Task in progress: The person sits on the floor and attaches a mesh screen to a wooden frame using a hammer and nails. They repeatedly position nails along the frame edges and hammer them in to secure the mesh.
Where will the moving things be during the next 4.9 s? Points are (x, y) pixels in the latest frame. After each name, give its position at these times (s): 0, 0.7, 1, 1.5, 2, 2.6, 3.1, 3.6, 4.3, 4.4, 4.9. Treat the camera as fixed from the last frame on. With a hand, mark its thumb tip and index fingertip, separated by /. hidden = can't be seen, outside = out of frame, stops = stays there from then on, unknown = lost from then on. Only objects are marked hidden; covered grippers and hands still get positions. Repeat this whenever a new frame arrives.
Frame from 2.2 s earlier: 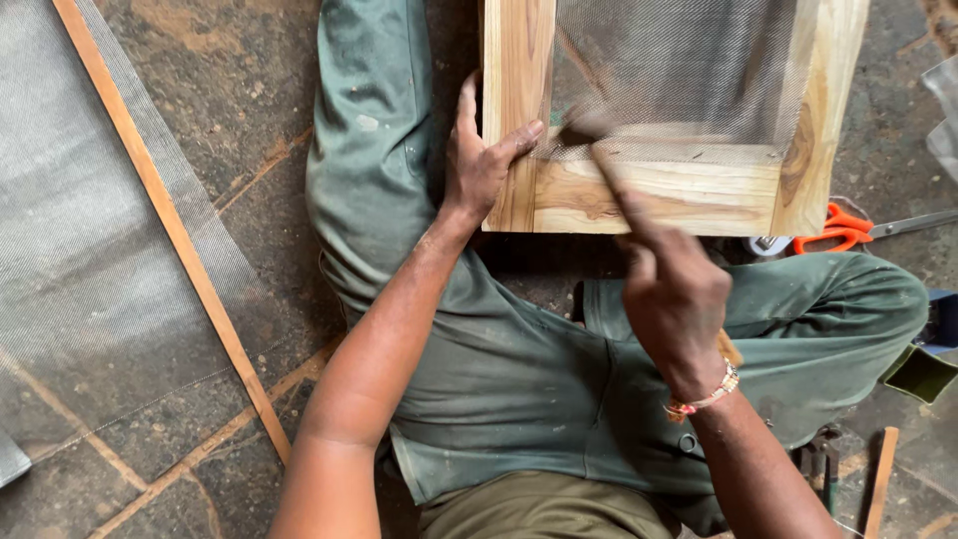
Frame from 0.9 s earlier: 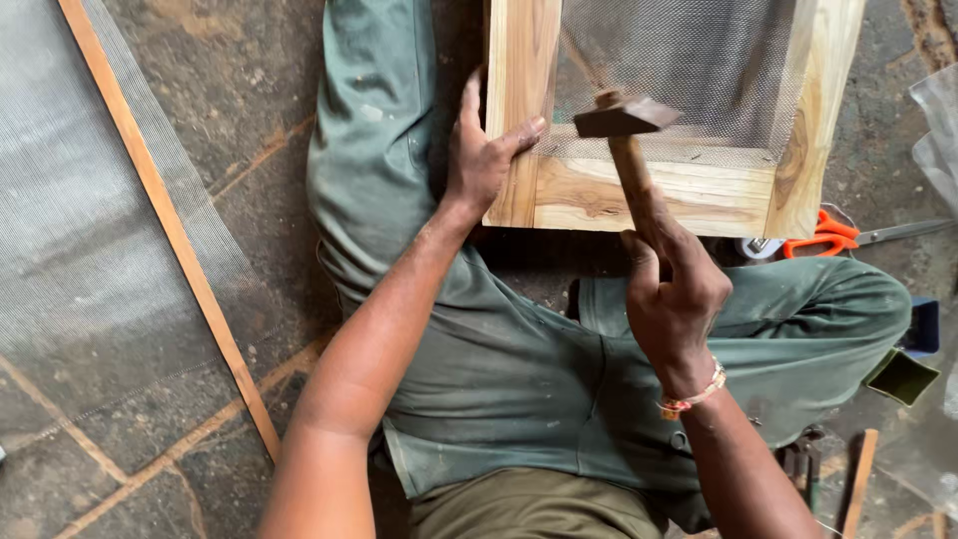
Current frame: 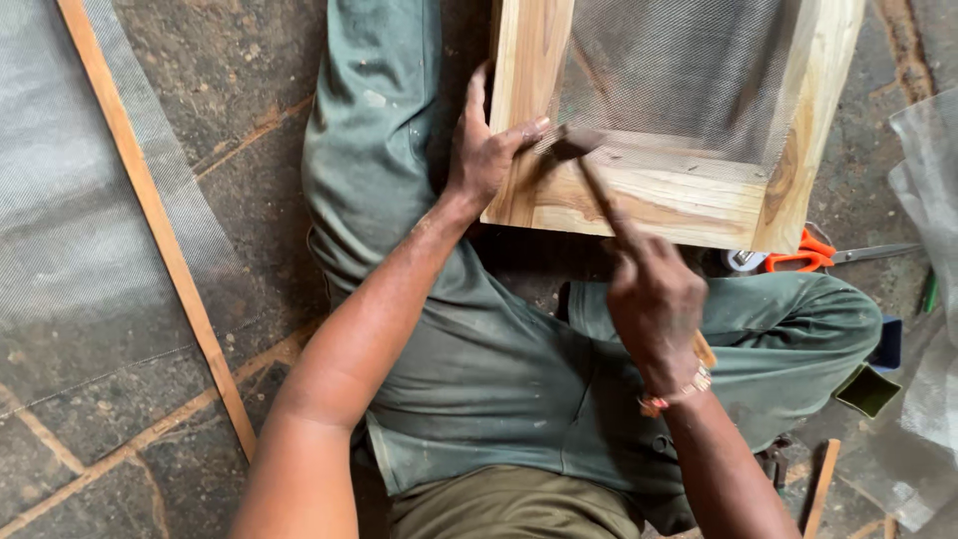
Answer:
wooden-handled hammer: (626, 232) (657, 237) (669, 254) (947, 374) (880, 264) (952, 313) stops
wooden frame with mesh screen: (671, 87) (680, 74) (688, 62) outside (672, 68) (666, 60) (680, 82) outside (740, 29) (718, 18) outside
left hand: (538, 123)/(497, 63) (526, 98)/(501, 53) (525, 98)/(503, 56) (539, 100)/(493, 50) (522, 136)/(479, 82) (522, 152)/(498, 93) (479, 123)/(484, 36) (628, 202)/(594, 111) (580, 195)/(512, 101) (544, 123)/(459, 36) (591, 157)/(592, 80)
right hand: (627, 246)/(624, 203) (648, 244)/(636, 197) (647, 259)/(648, 210) (864, 358)/(889, 345) (797, 237)/(806, 243) (745, 231)/(755, 242) (671, 252)/(687, 270) outside outside outside (856, 146)/(873, 145)

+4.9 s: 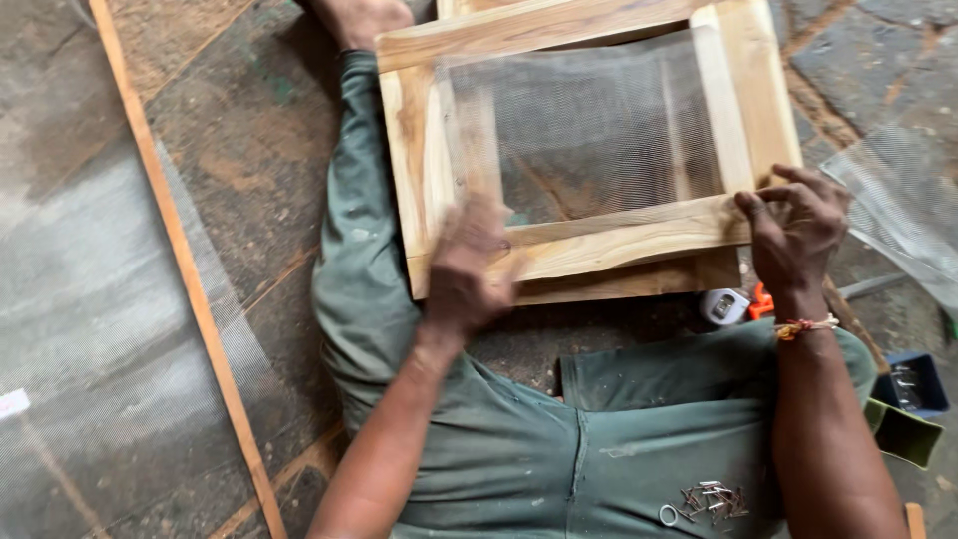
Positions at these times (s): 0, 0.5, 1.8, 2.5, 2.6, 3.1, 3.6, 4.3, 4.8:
wooden frame with mesh screen: (584, 138) (588, 130) (576, 125) (592, 160) (593, 166) (580, 173) (599, 180) (600, 176) (593, 130)
left hand: (524, 257)/(503, 208) (543, 279)/(526, 218) (543, 272)/(553, 221) (554, 295)/(570, 240) (552, 293)/(569, 239) (521, 287)/(527, 252) (520, 284)/(537, 248) (553, 301)/(540, 254) (531, 262)/(540, 218)
right hand: (744, 200)/(757, 196) (746, 197)/(752, 196) (599, 267)/(613, 196) (594, 288)/(616, 229) (591, 302)/(609, 238) (605, 295)/(598, 240) (594, 298)/(594, 244) (582, 295)/(578, 246) (567, 248)/(571, 186)

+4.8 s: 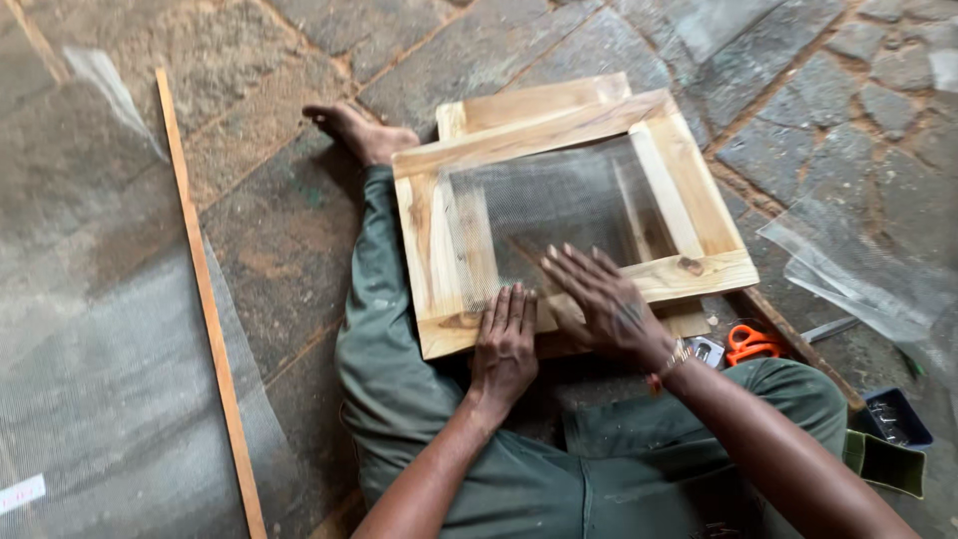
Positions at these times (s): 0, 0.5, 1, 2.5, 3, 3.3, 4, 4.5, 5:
wooden frame with mesh screen: (563, 217) (555, 214) (549, 216) (541, 215) (537, 219) (538, 222) stops
right hand: (555, 316)/(551, 263) (508, 226)/(529, 168) (651, 141)/(655, 144) (495, 220)/(518, 167) (581, 202)/(620, 154) (587, 199)/(629, 159) (657, 213)/(666, 177) stops

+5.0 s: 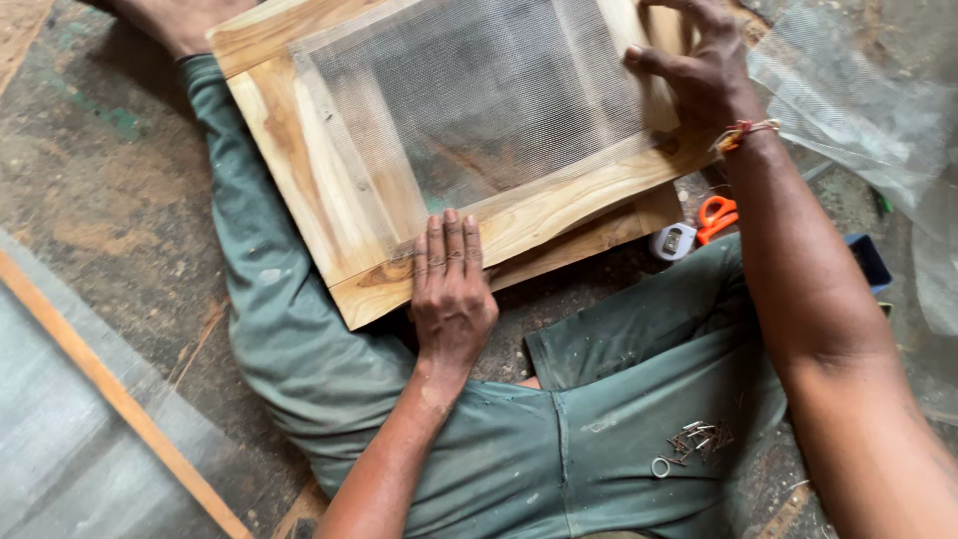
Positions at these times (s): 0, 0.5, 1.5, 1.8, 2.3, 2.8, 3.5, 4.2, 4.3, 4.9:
wooden frame with mesh screen: (482, 105) (491, 98) (479, 119) (492, 118) (490, 156) (455, 210) (472, 184) (481, 161) (481, 152) (498, 137)
left hand: (465, 269)/(468, 215) (457, 260)/(461, 211) (460, 257)/(455, 214) (446, 275)/(434, 224) (436, 278)/(428, 217) (649, 426)/(658, 415) (707, 448)/(705, 429) (739, 431)/(727, 430) (744, 440)/(734, 436) (423, 253)/(424, 246)
right hand: (639, 58)/outside (620, 75)/(634, 14) (481, 263)/(464, 200) (493, 260)/(475, 201) (486, 253)/(456, 209) (512, 276)/(479, 216) (531, 251)/(496, 204) (525, 255)/(488, 209) (523, 253)/(484, 209) (503, 275)/(465, 208)

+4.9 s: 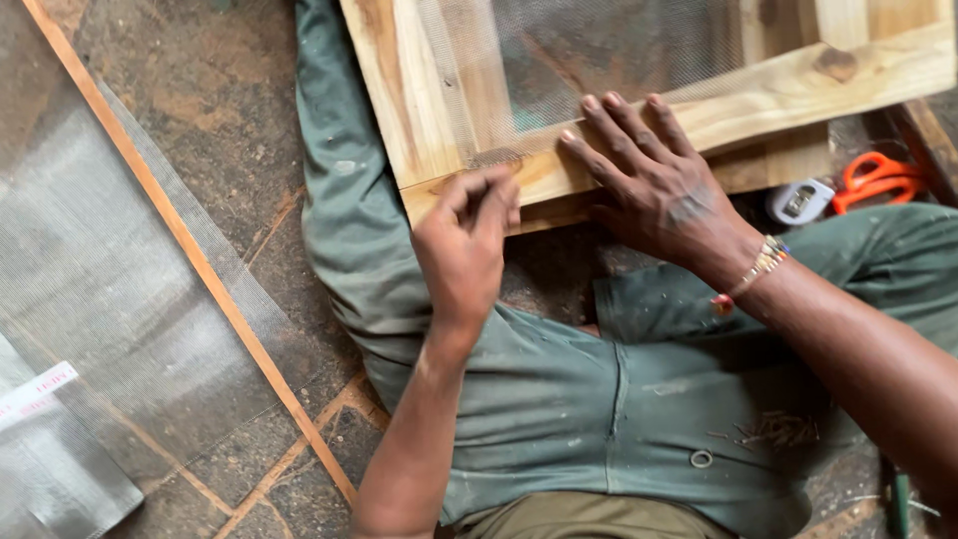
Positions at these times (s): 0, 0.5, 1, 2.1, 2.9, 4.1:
wooden-handled hammer: (928, 147) (928, 147) (928, 147) (928, 147) (928, 147) outside
wooden frame with mesh screen: (629, 45) (612, 40) (612, 50) (614, 47) (624, 47) (623, 2)
left hand: (509, 180)/(511, 171) (500, 156)/(501, 143) (521, 154)/(525, 131) (514, 155)/(508, 126) (514, 157)/(508, 137) (527, 137)/(523, 116)
right hand: (592, 215)/(567, 132) (585, 216)/(562, 142) (580, 222)/(559, 148) (582, 223)/(560, 150) (570, 221)/(553, 146) outside

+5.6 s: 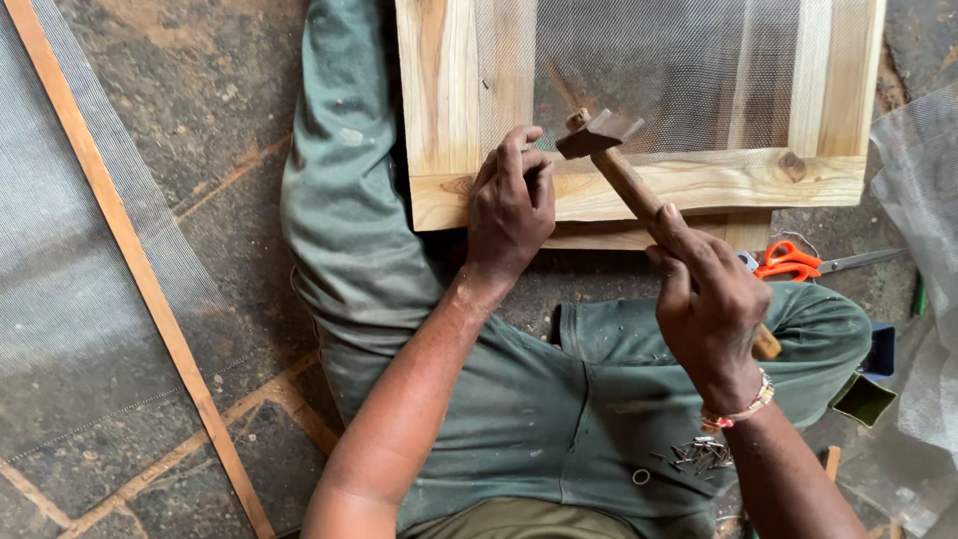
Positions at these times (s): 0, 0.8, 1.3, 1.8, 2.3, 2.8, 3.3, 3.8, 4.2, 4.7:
wooden-handled hammer: (662, 225) (667, 228) (671, 219) (677, 228) (688, 231) (675, 244) (725, 284) stops
wooden frame with mesh screen: (641, 67) (649, 55) (653, 52) (656, 50) (650, 55) (653, 49) (702, 48) (672, 63) (645, 89) (636, 83)
left hand: (545, 163)/(532, 128) (530, 165)/(507, 106) (531, 167)/(508, 105) (532, 162)/(511, 105) (534, 165)/(511, 104) (532, 162)/(514, 104) (521, 142)/(480, 103) (494, 131)/(445, 103) (482, 134)/(416, 103) (486, 123)/(440, 91)
right hand: (667, 241)/(668, 208) (674, 242)/(663, 204) (673, 240)/(686, 203) (693, 241)/(673, 195) (688, 240)/(675, 196) (679, 252)/(658, 213) (751, 274)/(785, 250) (830, 222)/(857, 226) (863, 411)/(867, 402) (788, 437)/(796, 431)

